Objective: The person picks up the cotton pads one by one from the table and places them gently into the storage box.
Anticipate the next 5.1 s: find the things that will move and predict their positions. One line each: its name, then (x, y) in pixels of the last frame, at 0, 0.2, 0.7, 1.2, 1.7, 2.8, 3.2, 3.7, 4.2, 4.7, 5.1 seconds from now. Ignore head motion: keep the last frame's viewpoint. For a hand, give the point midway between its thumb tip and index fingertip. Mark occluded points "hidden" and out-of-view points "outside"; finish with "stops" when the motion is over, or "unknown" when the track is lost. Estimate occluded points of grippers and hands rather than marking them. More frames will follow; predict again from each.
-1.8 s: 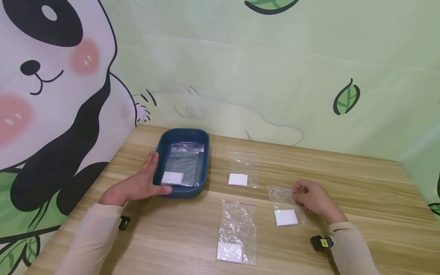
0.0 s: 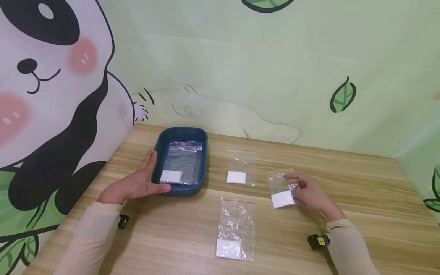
clear zip bag with white cotton pad: (283, 189) (284, 189) (286, 185) (286, 185) (287, 183) (288, 182) (289, 179) (289, 176) (285, 171) (270, 161) (254, 157)
right hand: (280, 181) (280, 183) (280, 179) (281, 178) (284, 175) (286, 173) (288, 170) (289, 167) (286, 163) (271, 154) (257, 149)

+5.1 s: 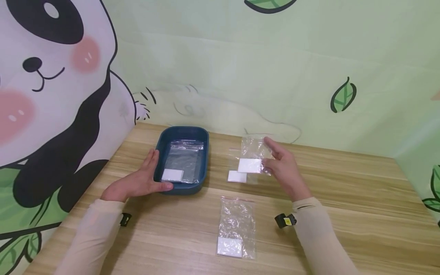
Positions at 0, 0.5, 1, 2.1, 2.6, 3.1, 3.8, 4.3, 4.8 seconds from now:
clear zip bag with white cotton pad: (255, 156) (234, 152) (218, 151) (185, 152) (179, 160) stops
right hand: (257, 148) (238, 144) (223, 144) (191, 145) (182, 152) stops

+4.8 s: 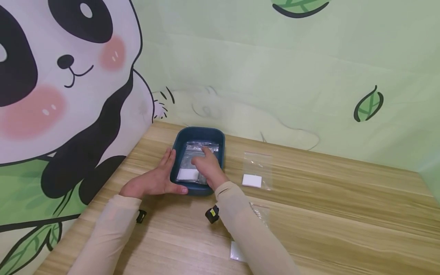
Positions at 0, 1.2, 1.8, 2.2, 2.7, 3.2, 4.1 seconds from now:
clear zip bag with white cotton pad: (257, 171) (257, 171) (257, 171) (257, 171) (263, 170) (268, 168) (268, 169)
right hand: (197, 152) (234, 155) (267, 167) (265, 167) (264, 171) (267, 165) (262, 165)

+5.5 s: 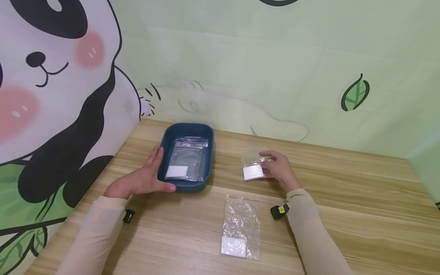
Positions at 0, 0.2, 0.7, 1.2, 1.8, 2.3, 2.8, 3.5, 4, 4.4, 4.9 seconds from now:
clear zip bag with white cotton pad: (256, 163) (256, 163) (257, 160) (256, 155) (239, 149) (215, 145) (194, 152) (186, 157) stops
right hand: (255, 158) (255, 157) (257, 154) (257, 150) (243, 143) (221, 142) (200, 146) (188, 151) (189, 152) stops

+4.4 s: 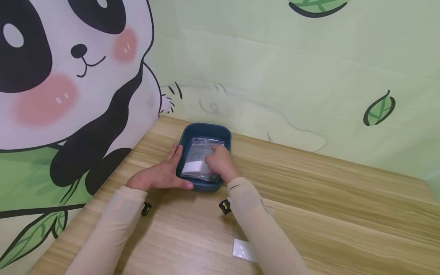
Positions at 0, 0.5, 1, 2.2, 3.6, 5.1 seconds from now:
larger crinkled zip bag with white cotton pad: (247, 239) (247, 239) (247, 239) (256, 232) (265, 219) (269, 193)
right hand: (209, 151) (208, 154) (228, 154) (265, 207) (266, 189) (266, 184)

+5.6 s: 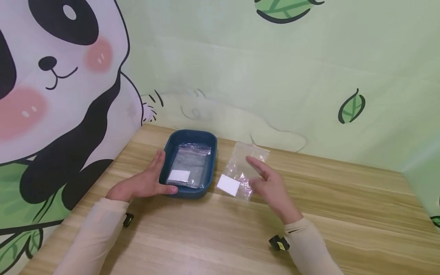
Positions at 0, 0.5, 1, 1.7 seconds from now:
larger crinkled zip bag with white cotton pad: (242, 171) (216, 158) (195, 156) (189, 165)
right hand: (244, 167) (221, 153) (198, 149) (192, 154)

